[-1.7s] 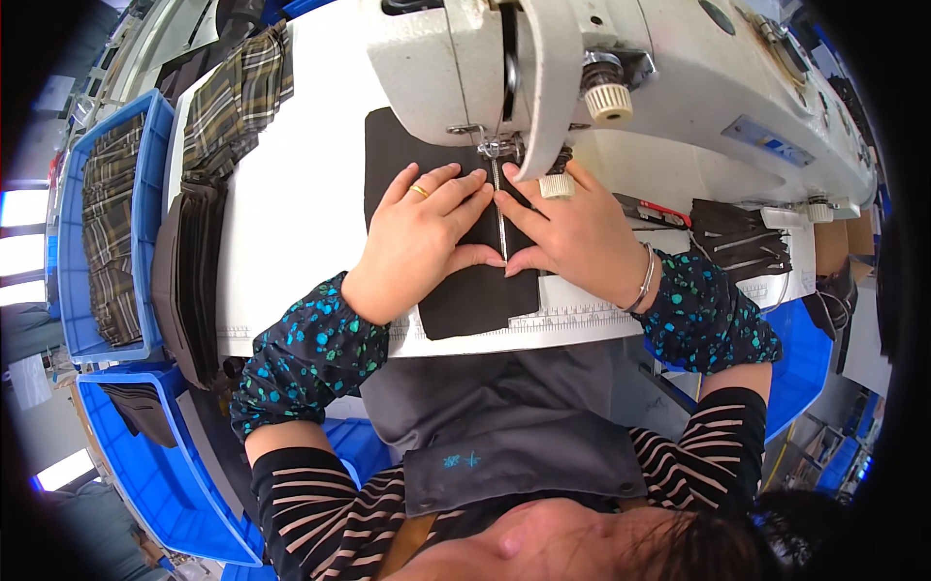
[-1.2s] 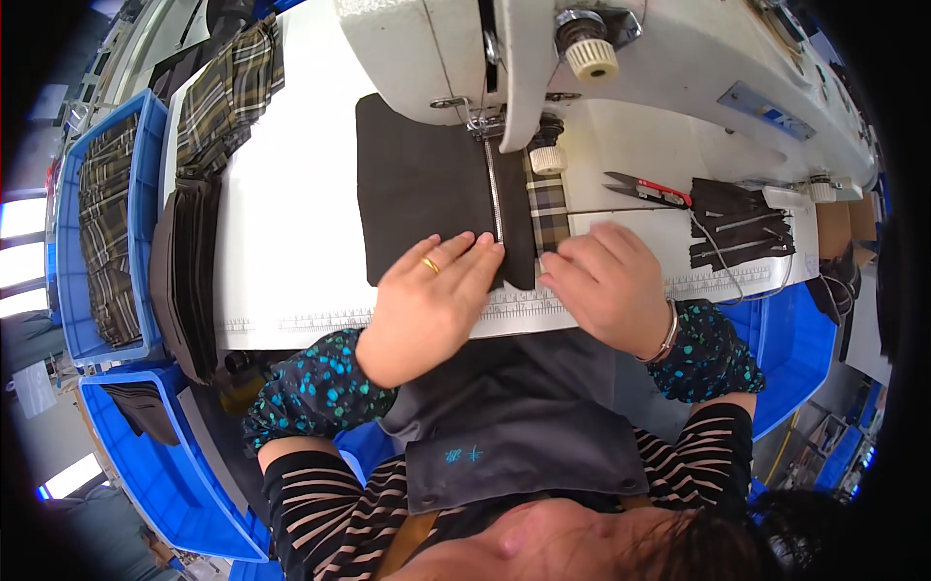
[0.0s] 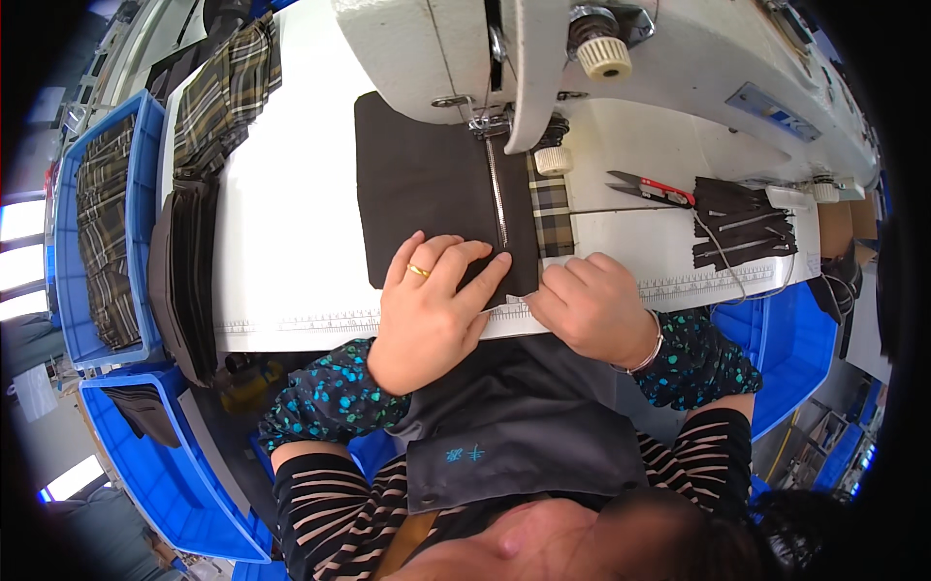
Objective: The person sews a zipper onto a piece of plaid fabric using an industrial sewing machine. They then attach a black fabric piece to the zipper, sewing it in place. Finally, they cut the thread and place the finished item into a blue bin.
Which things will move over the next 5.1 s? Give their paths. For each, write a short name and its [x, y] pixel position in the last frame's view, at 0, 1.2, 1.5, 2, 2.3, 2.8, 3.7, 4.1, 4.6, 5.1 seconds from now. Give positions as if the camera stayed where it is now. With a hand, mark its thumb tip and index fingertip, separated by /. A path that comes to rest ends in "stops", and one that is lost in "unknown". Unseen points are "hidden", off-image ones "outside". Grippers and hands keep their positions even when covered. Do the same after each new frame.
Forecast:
black fabric panel with zipper and plaid lining: [454, 200] [454, 200] [455, 207] [456, 184] [456, 169] [450, 160] [441, 142] stops
left hand: [476, 301]/[503, 258] [498, 309]/[506, 262] [491, 265]/[491, 201] [486, 235]/[476, 157] [487, 216]/[470, 155] [492, 241]/[486, 190] [491, 206]/[484, 162] [493, 206]/[485, 166] [494, 201]/[485, 159] [493, 199]/[482, 159]
right hand: [543, 304]/[548, 301] [539, 272]/[527, 242] [525, 281]/[517, 238] [518, 254]/[506, 212] [518, 238]/[504, 194] [523, 236]/[513, 202] [521, 200]/[519, 185] [525, 198]/[524, 185] [523, 186]/[524, 179] [517, 195]/[515, 174]

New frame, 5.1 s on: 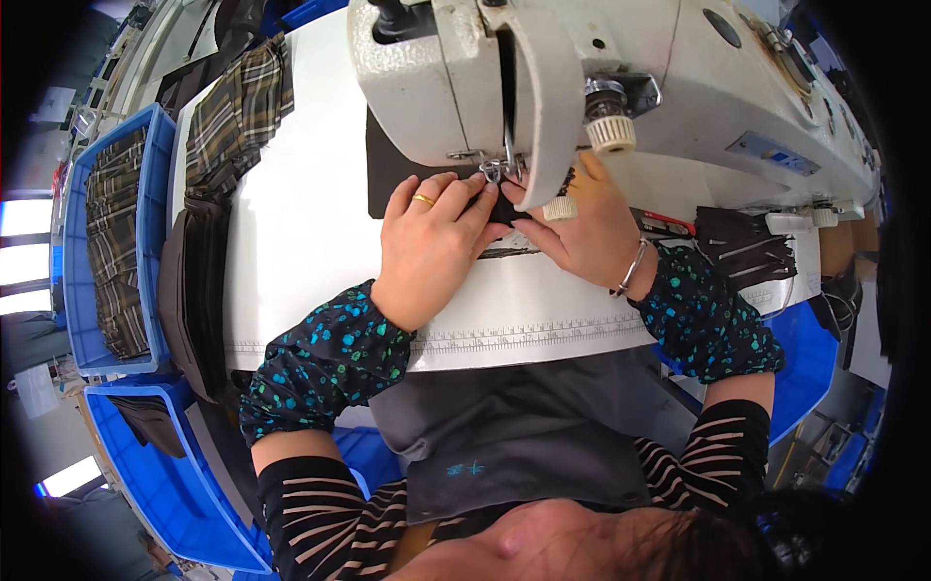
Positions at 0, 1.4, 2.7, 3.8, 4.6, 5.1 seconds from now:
black fabric panel with zipper and plaid lining: [448, 166] [430, 158] [433, 171] [585, 178] [602, 174] [634, 193]
left hand: [499, 228]/[489, 190] [505, 226]/[493, 184] [497, 219]/[488, 188] [546, 242]/[552, 216] [537, 193]/[562, 156] [553, 216]/[588, 183]

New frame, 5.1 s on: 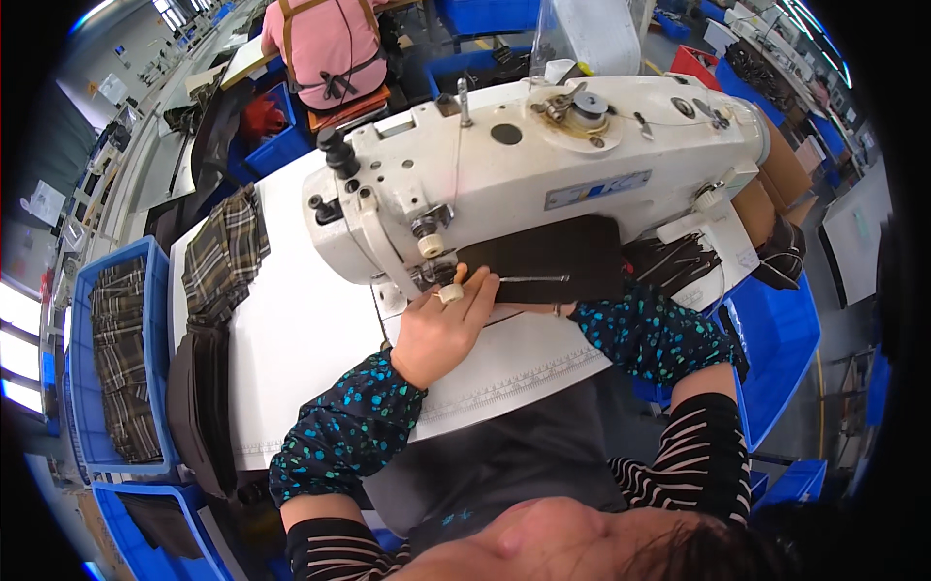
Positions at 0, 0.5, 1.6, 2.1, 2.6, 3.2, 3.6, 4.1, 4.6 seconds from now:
black fabric panel with zipper and plaid lining: [531, 264] [492, 277] [463, 280] [459, 281] [456, 273] [459, 271] [454, 273] [455, 266] [460, 266]
sewing machine handwheel: [755, 134] [755, 134] hidden hidden hidden [732, 116] [747, 117] [746, 112] [754, 129]
left hand: [472, 301]/[488, 269] [461, 351]/[462, 333] [396, 309]/[406, 273] [428, 329]/[427, 304] [435, 324]/[431, 295] [442, 318]/[439, 287] [441, 317]/[437, 285] [448, 316]/[440, 286] [449, 314]/[441, 287]
right hand: [494, 313]/[482, 292] [477, 318]/[469, 293] [476, 320]/[458, 297] [482, 319]/[466, 296] [486, 316]/[463, 285] [757, 90]/[766, 86] [777, 144]/[777, 140] [783, 137]/[777, 133] [780, 149]/[776, 141]

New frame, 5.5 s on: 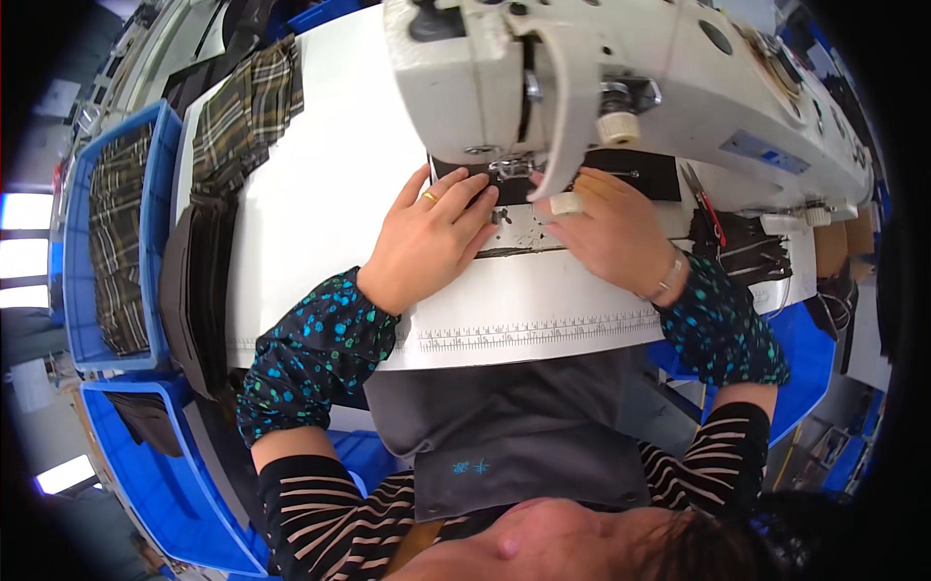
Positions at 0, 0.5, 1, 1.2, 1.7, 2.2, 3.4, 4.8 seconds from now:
black fabric panel with zipper and plaid lining: [560, 171] [566, 170] [567, 168] [569, 168] [574, 171] [578, 252] [557, 267] [559, 242]
left hand: [486, 228]/[490, 196] [484, 224]/[485, 203] [481, 216]/[481, 199] [484, 215]/[483, 198] [485, 219]/[486, 195] [482, 233]/[487, 196] [498, 267]/[496, 208] [475, 244]/[475, 201]
right hand: [553, 232]/[549, 210] [536, 219]/[521, 188] [532, 214]/[515, 184] [534, 215]/[516, 185] [531, 219]/[522, 188] [546, 264]/[548, 252] [528, 281]/[529, 217] [522, 357]/[505, 315]

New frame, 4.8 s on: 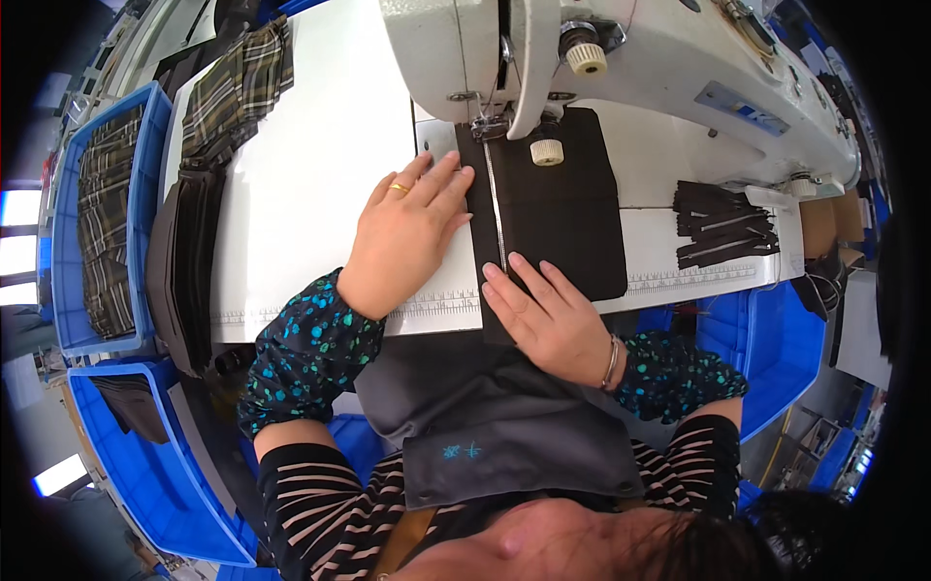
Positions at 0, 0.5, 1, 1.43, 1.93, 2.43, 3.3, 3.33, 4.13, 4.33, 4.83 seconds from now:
black fabric panel with zipper and plaid lining: [547, 211] [548, 196] [545, 210] [552, 211] [546, 215] [540, 210] [536, 202] [537, 199] [539, 183] [538, 182] [527, 153]
left hand: [462, 213]/[462, 171] [495, 284]/[504, 264] [495, 310]/[495, 302] [495, 314]/[488, 311] [477, 329]/[474, 321] [466, 285]/[466, 254] [478, 242]/[480, 175] [477, 238]/[480, 171] [480, 246]/[478, 202] [481, 240]/[480, 196] [483, 197]/[477, 158]
right hand: [511, 329]/[494, 285] [557, 272]/[528, 251] [642, 192]/[635, 157] [583, 303]/[570, 281] [600, 319]/[604, 308] [513, 336]/[504, 289] [510, 264]/[500, 188] [509, 259]/[500, 184] [508, 266]/[505, 210] [508, 261]/[505, 206] [508, 214]/[507, 171]

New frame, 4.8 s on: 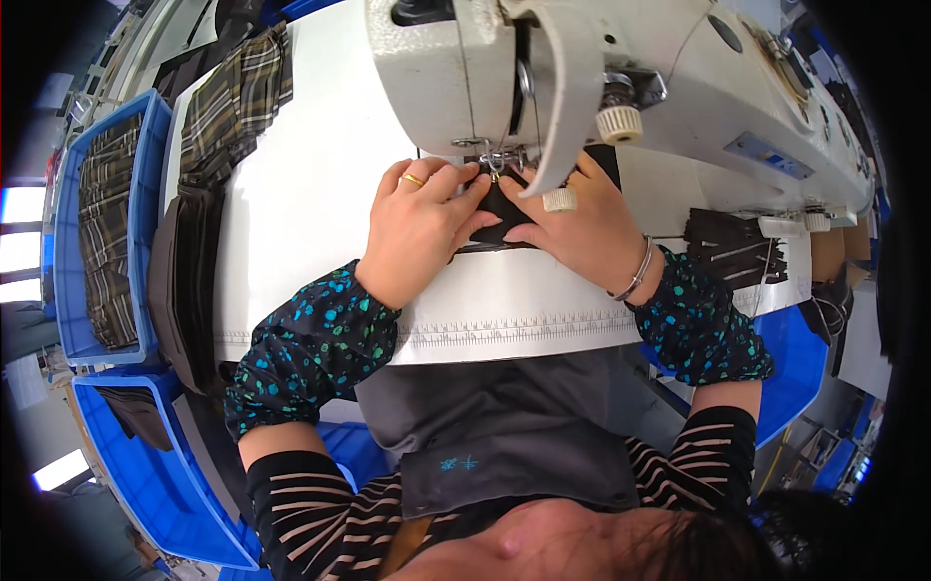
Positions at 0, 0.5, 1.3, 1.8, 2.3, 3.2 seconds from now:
black fabric panel with zipper and plaid lining: [535, 177] [538, 177] [540, 172] [566, 226] [572, 227] [587, 220]
left hand: [488, 223]/[483, 182] [493, 236]/[491, 198] [488, 212]/[486, 177] [485, 226]/[484, 185] [496, 241]/[487, 188] [503, 229]/[491, 188]
right hand: [514, 241]/[515, 195] [515, 245]/[510, 196] [512, 221]/[511, 183] [513, 279]/[514, 240] [518, 232]/[528, 209] [527, 221]/[525, 186]

